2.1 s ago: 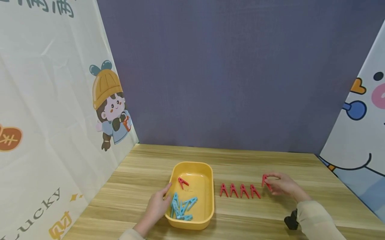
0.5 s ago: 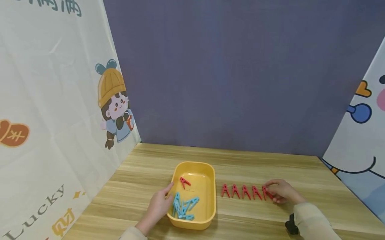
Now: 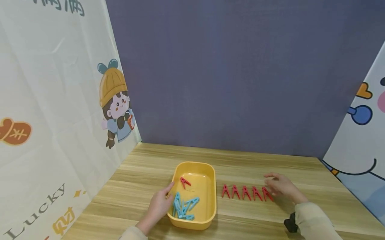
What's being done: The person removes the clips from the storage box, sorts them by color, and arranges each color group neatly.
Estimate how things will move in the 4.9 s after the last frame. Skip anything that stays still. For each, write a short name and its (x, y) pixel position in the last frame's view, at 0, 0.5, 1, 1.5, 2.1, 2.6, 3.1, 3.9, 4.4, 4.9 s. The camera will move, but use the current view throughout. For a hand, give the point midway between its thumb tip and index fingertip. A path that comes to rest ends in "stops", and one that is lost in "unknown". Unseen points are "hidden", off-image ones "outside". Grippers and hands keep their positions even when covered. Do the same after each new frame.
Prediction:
right hand: (268, 180) (258, 171) (245, 162) (234, 155) (220, 154) (208, 158) (199, 164) (185, 174) (186, 179) (182, 186)

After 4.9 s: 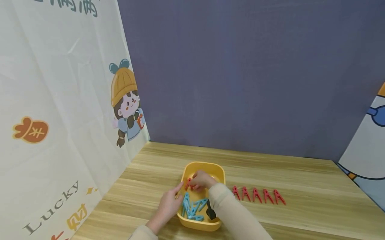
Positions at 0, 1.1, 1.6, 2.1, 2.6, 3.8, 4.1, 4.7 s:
red clothes clip: (189, 183) (188, 183) (192, 177) (199, 172) (206, 170) (238, 161) (245, 160) (260, 164)
right hand: (191, 186) (189, 184) (193, 176) (199, 171) (207, 167) (240, 157) (247, 157) (264, 162)

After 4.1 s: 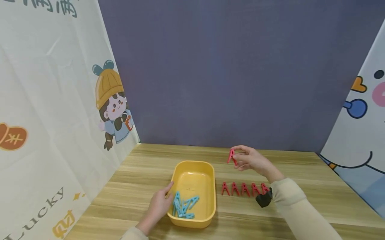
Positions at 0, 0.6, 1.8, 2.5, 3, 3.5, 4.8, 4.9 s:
red clothes clip: (232, 156) (247, 159) (268, 169) (274, 183) (276, 189) stops
right hand: (235, 153) (251, 157) (272, 166) (280, 183) (281, 189) (281, 189) (270, 168) (268, 166)

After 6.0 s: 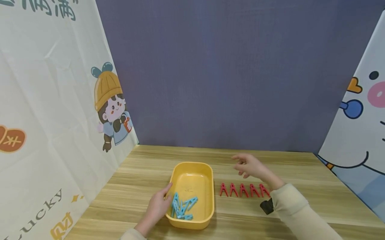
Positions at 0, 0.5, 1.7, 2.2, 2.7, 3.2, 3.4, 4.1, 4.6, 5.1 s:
light blue clothes clip: (186, 217) (186, 217) (186, 217) (186, 217) (186, 217) (186, 216) (186, 215) (185, 213) (181, 210) (192, 195)
right hand: (234, 164) (218, 171) (188, 202) (184, 212) (186, 215) (187, 221) (186, 221) (186, 220) (185, 211) (192, 195)

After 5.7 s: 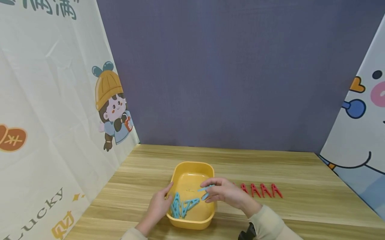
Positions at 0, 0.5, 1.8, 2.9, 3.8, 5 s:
light blue clothes clip: (206, 192) (213, 191) (227, 201) (226, 208) stops
right hand: (205, 190) (211, 189) (227, 198) (226, 208) (227, 204) (211, 187)

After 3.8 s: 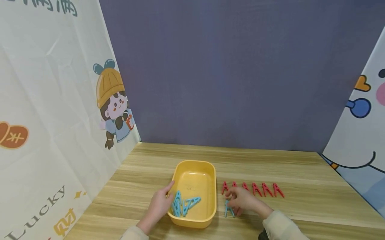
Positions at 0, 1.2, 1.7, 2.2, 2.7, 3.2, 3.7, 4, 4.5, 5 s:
light blue clothes clip: (185, 209) (185, 209) (185, 209) (185, 209) (185, 209) (185, 209) (185, 214) (185, 213) (183, 209) (188, 202)
right hand: (228, 203) (212, 186) (200, 190) (193, 196) (187, 208) (187, 213) (185, 218) (185, 218) (182, 212) (189, 204)

